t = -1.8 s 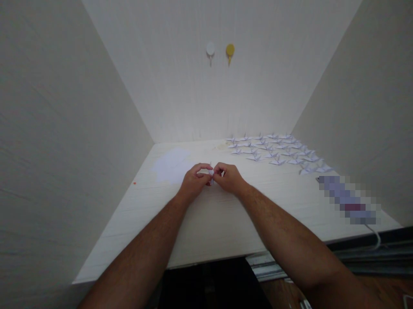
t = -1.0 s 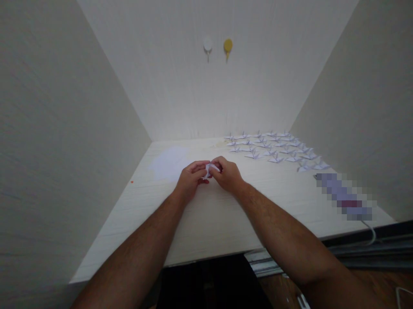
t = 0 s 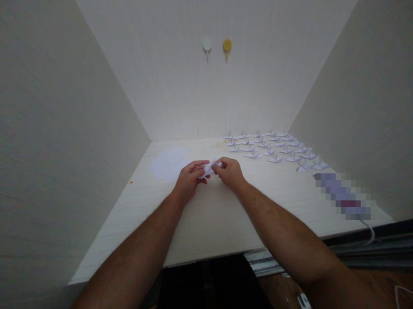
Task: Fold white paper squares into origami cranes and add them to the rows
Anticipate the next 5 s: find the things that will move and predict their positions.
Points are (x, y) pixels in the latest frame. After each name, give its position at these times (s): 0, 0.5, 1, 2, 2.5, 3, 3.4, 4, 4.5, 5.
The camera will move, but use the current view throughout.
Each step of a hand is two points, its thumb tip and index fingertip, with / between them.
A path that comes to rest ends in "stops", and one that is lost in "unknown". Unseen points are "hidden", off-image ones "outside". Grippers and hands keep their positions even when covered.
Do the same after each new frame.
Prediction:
left hand: (207, 171)/(208, 163) (205, 170)/(207, 162) (214, 174)/(213, 164) (207, 172)/(206, 160) (206, 167)/(211, 167) (206, 168)/(209, 167) (207, 168)/(209, 168) (209, 169)/(210, 170) (206, 168)/(201, 160) (205, 168)/(203, 169)

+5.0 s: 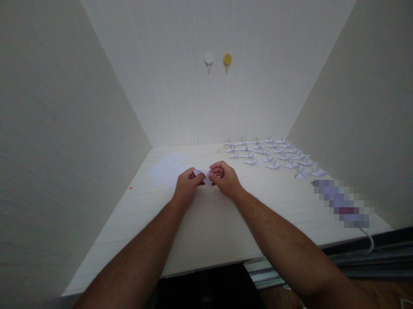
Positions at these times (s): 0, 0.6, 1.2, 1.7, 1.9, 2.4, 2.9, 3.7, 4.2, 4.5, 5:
folded white origami paper: (203, 176) (203, 177) (203, 178) (203, 181) (202, 181) (202, 183) (203, 183) (201, 186) (201, 189) (208, 175) (208, 173)
right hand: (208, 175)/(210, 170) (207, 179)/(210, 182) (206, 178)/(209, 181) (205, 179)/(209, 182) (205, 179)/(209, 183) (205, 181)/(208, 185) (205, 179)/(209, 185) (205, 183)/(209, 189) (205, 183)/(210, 188) (211, 171)/(215, 178) (211, 172)/(213, 177)

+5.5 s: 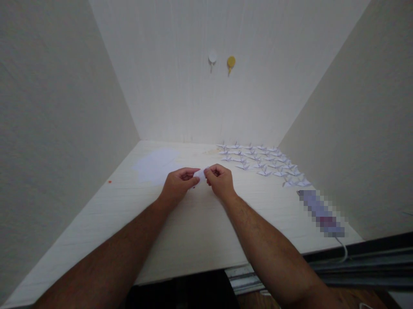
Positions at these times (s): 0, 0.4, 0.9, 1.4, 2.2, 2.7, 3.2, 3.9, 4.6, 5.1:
left hand: (202, 179)/(200, 171) (201, 180)/(201, 172) (200, 179)/(200, 171) (199, 173)/(198, 174) (199, 173)/(199, 181) (201, 173)/(198, 181) (200, 175)/(199, 180) (202, 176)/(200, 180) (203, 178)/(199, 183) (198, 175)/(195, 177)
right hand: (205, 170)/(207, 173) (208, 172)/(208, 170) (206, 172)/(211, 165) (203, 171)/(205, 174) stops

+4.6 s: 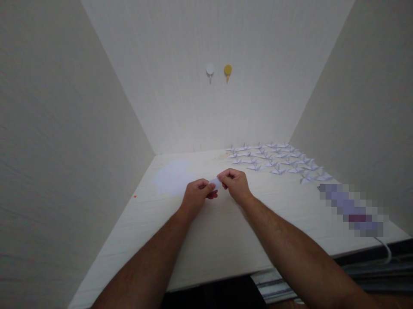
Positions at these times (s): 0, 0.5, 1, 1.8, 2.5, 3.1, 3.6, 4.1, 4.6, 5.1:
left hand: (217, 184)/(213, 189) (212, 182)/(209, 184) (212, 184)/(211, 181) (214, 184)/(210, 181) (213, 184)/(209, 180) (214, 185)/(210, 183) (214, 185)/(211, 184) (213, 186)/(212, 182) (213, 185)/(211, 181) (212, 183)/(209, 179)
right hand: (219, 175)/(220, 180) (217, 177)/(219, 179) (215, 182)/(215, 181) (213, 183)/(214, 181) (213, 184)/(215, 183) (215, 185)/(215, 187) (215, 185)/(214, 186) (215, 186)/(213, 187) (216, 186)/(213, 186) (213, 183)/(215, 182)

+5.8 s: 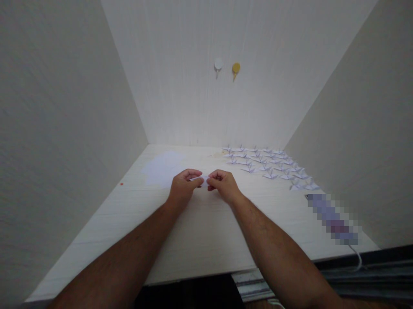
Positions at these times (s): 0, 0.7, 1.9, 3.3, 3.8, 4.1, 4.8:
left hand: (205, 179)/(201, 175) (204, 179)/(201, 175) (204, 180)/(203, 175) (208, 182)/(203, 185) stops

